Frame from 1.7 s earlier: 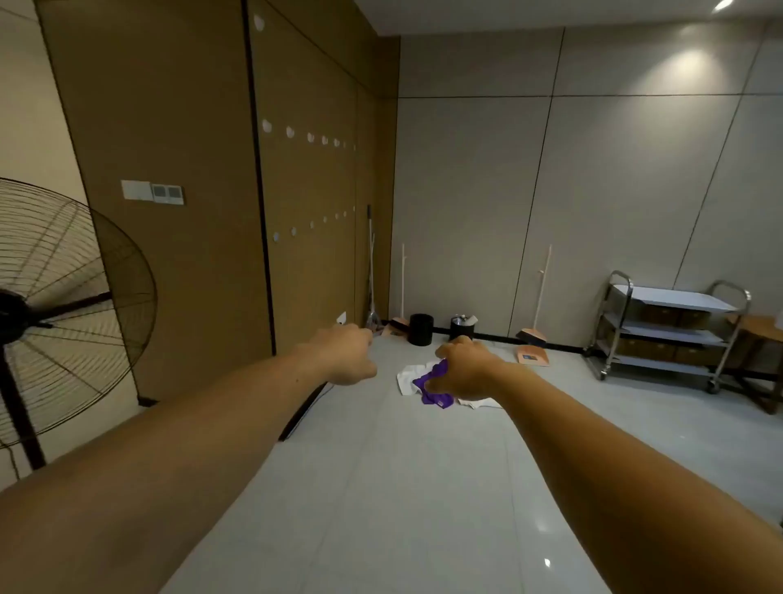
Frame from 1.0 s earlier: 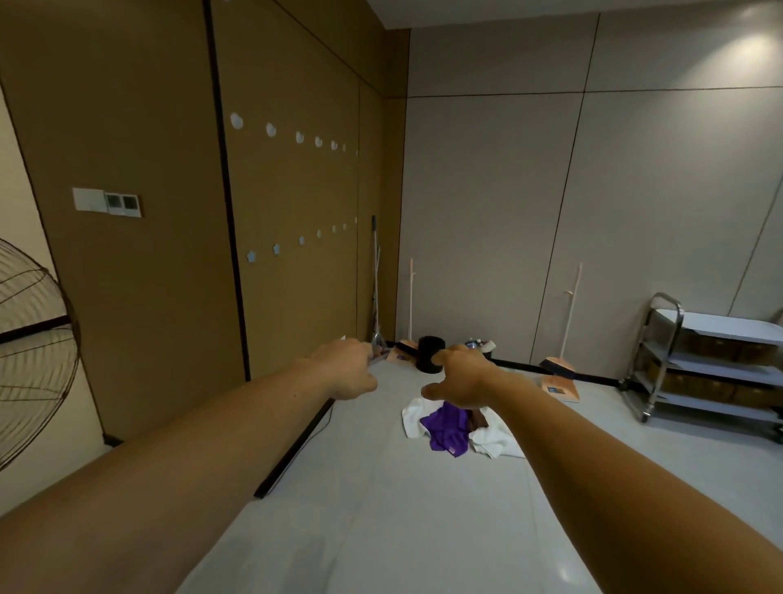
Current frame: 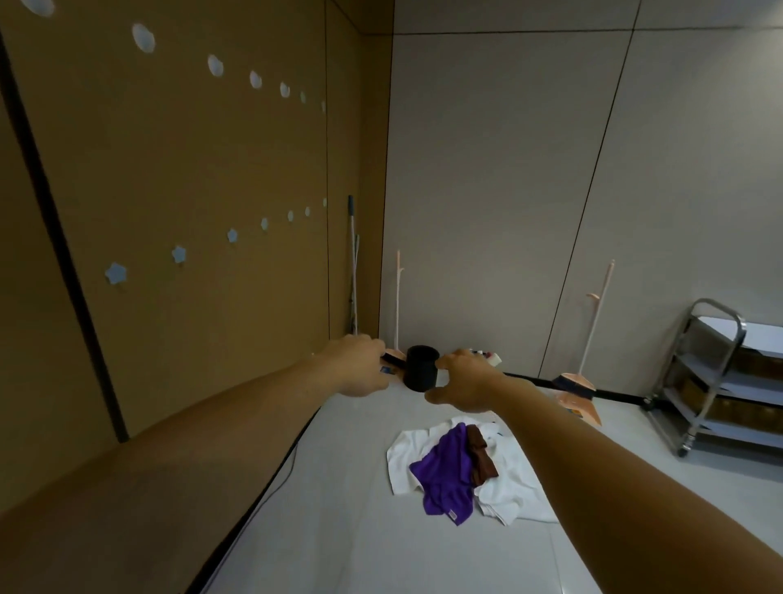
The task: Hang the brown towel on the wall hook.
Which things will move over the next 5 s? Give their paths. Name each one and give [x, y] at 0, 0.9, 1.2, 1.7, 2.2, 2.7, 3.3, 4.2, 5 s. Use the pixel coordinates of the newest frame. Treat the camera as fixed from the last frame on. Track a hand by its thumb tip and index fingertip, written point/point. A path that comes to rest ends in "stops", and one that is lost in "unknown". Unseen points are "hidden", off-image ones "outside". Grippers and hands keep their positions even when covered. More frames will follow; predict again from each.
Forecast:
brown towel: [480, 456] [480, 456] [480, 456] [480, 456] [480, 456] [479, 452] [466, 412] [429, 308] [420, 291]
left hand: [387, 378]/[380, 367] [405, 309]/[403, 306] [422, 318]/[419, 314] [447, 338]/[442, 337] [456, 396]/[453, 397] [458, 448]/[455, 446] [466, 403]/[466, 406] [430, 294]/[425, 299] [429, 271]/[418, 271]
right hand: [425, 394]/[436, 368] [420, 316]/[425, 308] [431, 323]/[437, 316] [456, 340]/[460, 339] [462, 400]/[466, 403] [473, 456]/[480, 458] [465, 405]/[464, 407] [436, 272]/[432, 271] [426, 225]/[425, 223]

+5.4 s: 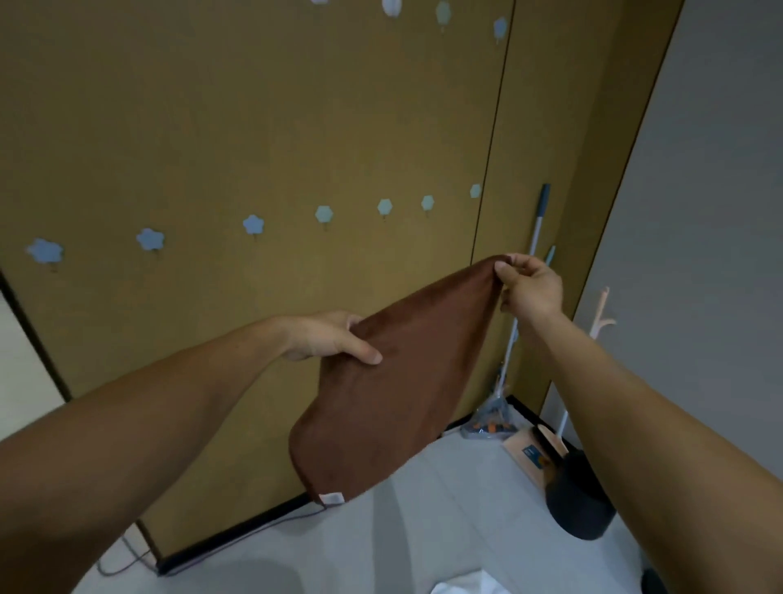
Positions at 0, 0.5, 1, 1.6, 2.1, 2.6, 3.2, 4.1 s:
brown towel: [398, 382] [337, 361] [292, 346] [256, 343] [260, 346] [261, 332] [181, 342] [145, 296]
left hand: [380, 363]/[386, 351] [232, 320]/[222, 334] [177, 296]/[175, 300] [133, 275]/[138, 270] [150, 272]/[160, 271] [178, 272]/[172, 275] [120, 253]/[139, 258] [130, 243]/[134, 255]
right hand: [501, 263]/[502, 261] [428, 258]/[431, 256] [388, 257]/[390, 255] [360, 262]/[366, 261] [372, 262]/[371, 264] [322, 238]/[345, 242] [244, 251]/[248, 249] [159, 242]/[170, 250]

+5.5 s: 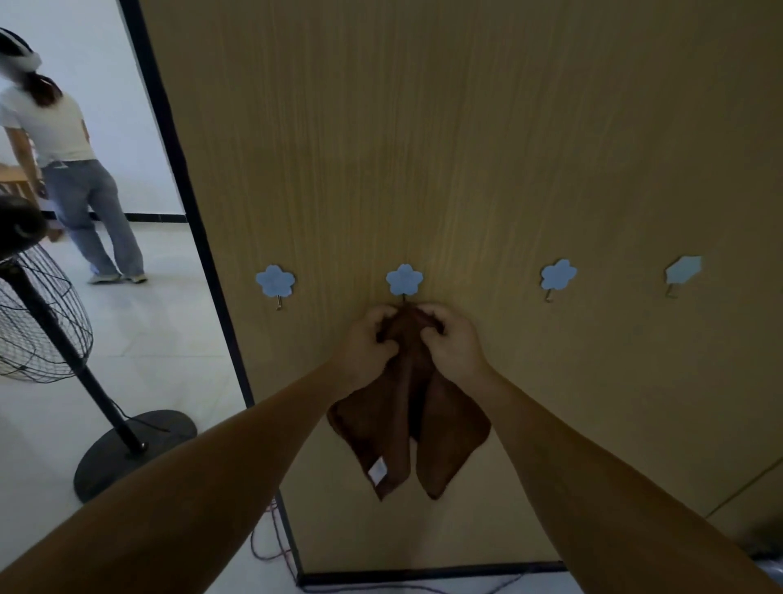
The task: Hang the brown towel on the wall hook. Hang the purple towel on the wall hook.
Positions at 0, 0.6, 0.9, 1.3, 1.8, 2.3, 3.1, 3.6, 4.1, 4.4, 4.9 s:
brown towel: [410, 404] [396, 409] [421, 430] stops
left hand: [389, 344]/[400, 323] [392, 360]/[372, 333] [396, 397]/[374, 349] [612, 580]/[597, 500] outside outside outside outside unknown
right hand: [427, 330]/[414, 311] [414, 370]/[433, 351] [468, 434]/[502, 402] outside outside outside outside outside unknown

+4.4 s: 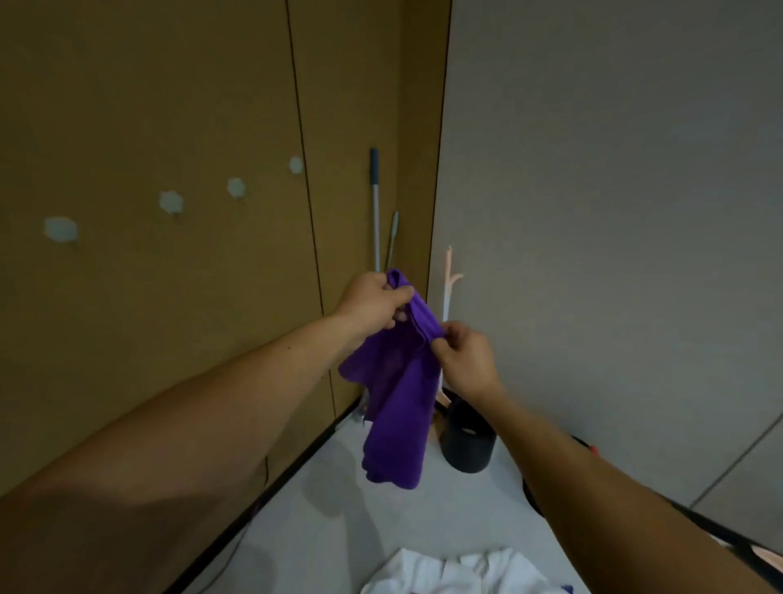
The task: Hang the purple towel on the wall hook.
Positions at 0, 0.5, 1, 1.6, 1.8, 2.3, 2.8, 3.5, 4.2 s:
purple towel: [399, 386] [405, 402] [387, 396] [331, 396] [288, 396] [200, 401] [174, 401] [175, 434] [159, 439]
left hand: [410, 291]/[405, 300] [352, 255]/[354, 270] [406, 298]/[432, 283] [234, 429]/[246, 413] [134, 397]/[129, 392] outside outside outside outside
right hand: [436, 345]/[426, 340] [409, 300]/[407, 311] [417, 290]/[418, 286] [402, 220]/[387, 228] [379, 236]/[367, 246] [273, 235]/[283, 255] [274, 278]/[283, 281] [308, 336]/[297, 327] [246, 304]/[250, 303]

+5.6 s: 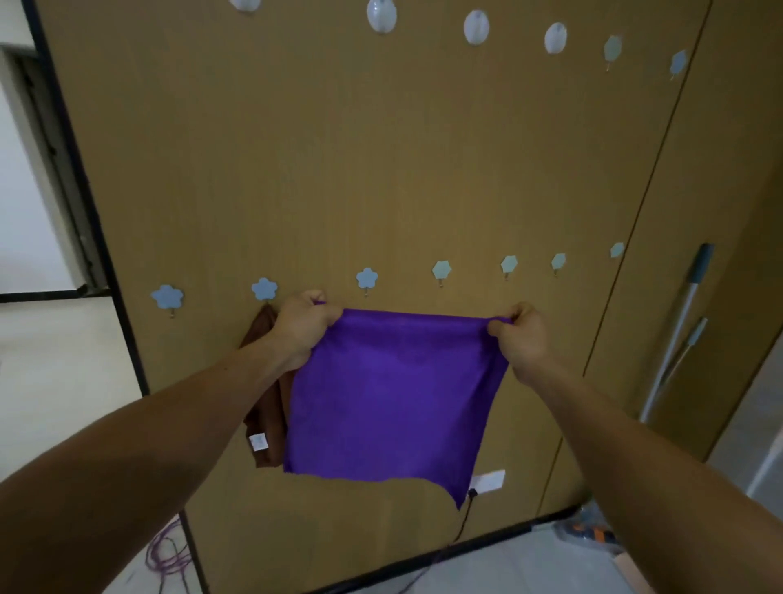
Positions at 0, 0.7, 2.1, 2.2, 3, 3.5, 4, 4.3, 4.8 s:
purple towel: [391, 398] [375, 404] [359, 385] [359, 379] [361, 382] [359, 381] [359, 379] [355, 377] [369, 377]
left hand: [335, 321]/[321, 314] [368, 309]/[366, 321] [348, 314]/[350, 328] [349, 311]/[345, 320] [356, 317]/[365, 307] [378, 334]/[368, 326] [370, 331]/[362, 316] [360, 350]/[349, 337] [393, 430]/[382, 413]
right hand: [490, 328]/[498, 321] [389, 311]/[402, 321] [376, 321]/[380, 329] [385, 317]/[385, 317] [378, 322]/[371, 315] [385, 376]/[380, 364] [378, 334]/[374, 311] [388, 358]/[390, 349] [431, 422]/[441, 398]

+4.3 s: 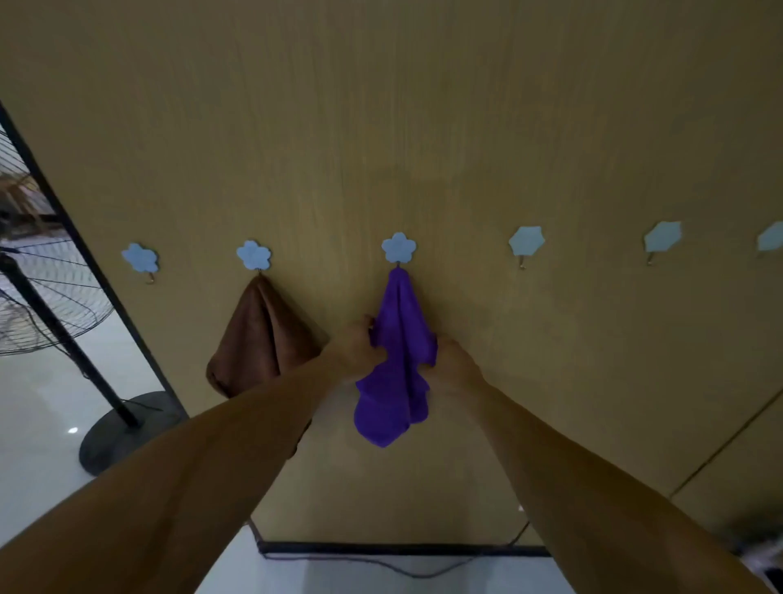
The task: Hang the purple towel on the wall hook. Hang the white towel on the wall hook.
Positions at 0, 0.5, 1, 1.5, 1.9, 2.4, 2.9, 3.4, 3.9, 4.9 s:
purple towel: [396, 361] [414, 364] stops
left hand: [383, 349]/[374, 326] [403, 482]/[399, 445] outside unknown
right hand: [422, 365]/[431, 349] [458, 494]/[486, 452] outside unknown

